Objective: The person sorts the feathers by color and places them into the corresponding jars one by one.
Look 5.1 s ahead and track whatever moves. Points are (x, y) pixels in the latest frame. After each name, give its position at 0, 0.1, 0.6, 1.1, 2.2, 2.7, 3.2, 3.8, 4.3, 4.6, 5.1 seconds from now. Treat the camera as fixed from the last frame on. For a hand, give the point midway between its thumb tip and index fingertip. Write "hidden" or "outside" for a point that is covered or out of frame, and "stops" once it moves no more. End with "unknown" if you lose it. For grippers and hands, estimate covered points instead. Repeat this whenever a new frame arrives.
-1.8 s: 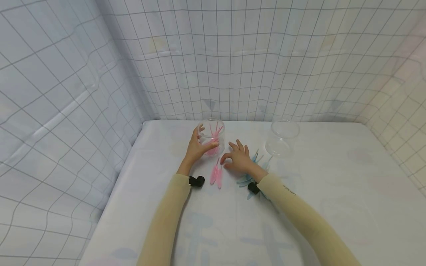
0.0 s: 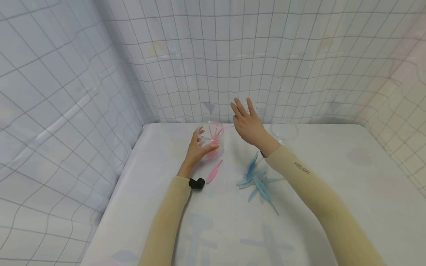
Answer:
pink feather: (219, 131) (219, 127) (214, 141) hidden hidden hidden hidden hidden hidden hidden hidden
pink feather: (214, 173) (214, 173) (214, 173) (214, 173) (214, 172) (221, 163) (220, 129) (219, 141) hidden hidden hidden
right hand: (232, 123) (227, 120) (213, 125) (219, 148) (222, 168) (231, 161) (228, 130) (220, 129) (242, 120) (267, 113) (283, 125)

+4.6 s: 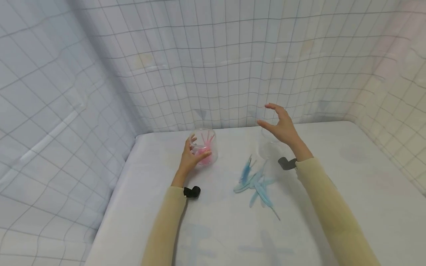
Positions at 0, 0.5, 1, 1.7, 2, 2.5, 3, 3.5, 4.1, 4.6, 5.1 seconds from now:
darker blue feather: (246, 171) (246, 171) (246, 171) (246, 171) (246, 171) (246, 171) (246, 171) (246, 171) (246, 172) (245, 170) (259, 129)
left hand: (195, 143) (195, 142) (194, 143) (194, 143) (194, 143) (178, 133) (234, 153) (242, 165) (239, 165) (240, 159) (246, 117)
right hand: (255, 115) (272, 125) (272, 135) (268, 138) stops

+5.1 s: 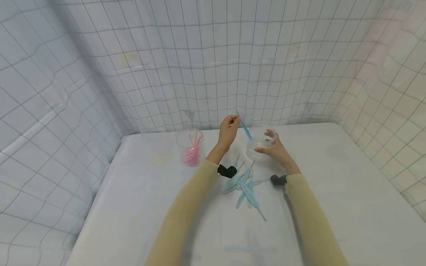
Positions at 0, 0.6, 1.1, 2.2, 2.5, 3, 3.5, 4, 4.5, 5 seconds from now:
darker blue feather: (246, 131) (252, 132) (260, 146) (260, 146) (260, 146) (260, 146) (260, 146) (260, 146) hidden hidden
light blue feather: hidden hidden (235, 172) (234, 172) (233, 172) (231, 172) (237, 153) (253, 121) (259, 146) (259, 146)
left hand: (233, 119) (239, 123) (234, 137) (231, 160) (230, 160) (230, 159) (235, 137) (240, 107) (243, 123) (234, 139)

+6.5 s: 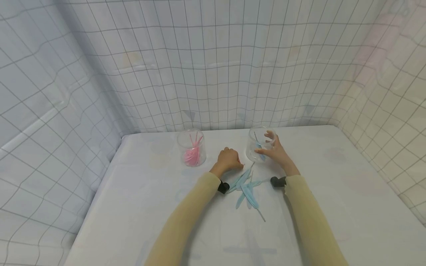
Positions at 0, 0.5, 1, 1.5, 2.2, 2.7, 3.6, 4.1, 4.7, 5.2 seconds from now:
light blue feather: (233, 175) (233, 166) (248, 144) (261, 124) (258, 147) (258, 147) hidden hidden hidden hidden
light blue feather: (250, 190) (250, 190) (250, 190) (250, 190) (250, 190) (250, 190) (246, 188) (245, 175) (253, 144) (258, 124)
left hand: (233, 166) (235, 156) (245, 128) (249, 110) (242, 134) (240, 154) (244, 173) (241, 156) (243, 127) (240, 110)

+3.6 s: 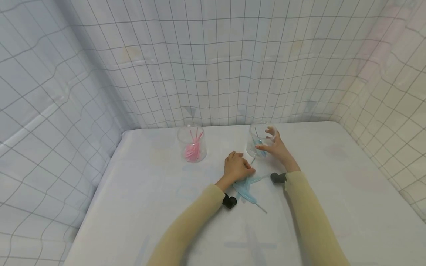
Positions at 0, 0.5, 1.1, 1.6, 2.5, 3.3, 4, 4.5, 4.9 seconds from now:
light blue feather: (247, 185) (246, 172) (254, 141) (259, 121) (259, 145) hidden hidden hidden hidden
light blue feather: (244, 174) (244, 174) (244, 174) (244, 174) (244, 174) (242, 174) (235, 169) (230, 165) (251, 135)
left hand: (245, 170) (242, 152) (244, 124) (241, 106) (236, 147) (241, 162) (236, 163) (235, 151) (235, 117)

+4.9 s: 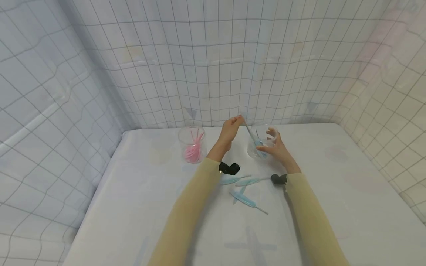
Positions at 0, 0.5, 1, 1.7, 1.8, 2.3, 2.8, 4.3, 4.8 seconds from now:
light blue feather: (252, 136) (258, 129) (258, 143) hidden hidden hidden hidden hidden hidden
light blue feather: (221, 172) (221, 172) (221, 172) (225, 172) (225, 172) (225, 173) (226, 173) (259, 142) (259, 142)
left hand: (237, 118) (245, 116) (232, 136) (228, 167) (228, 168) (227, 169) (227, 165) (236, 125) (236, 143)

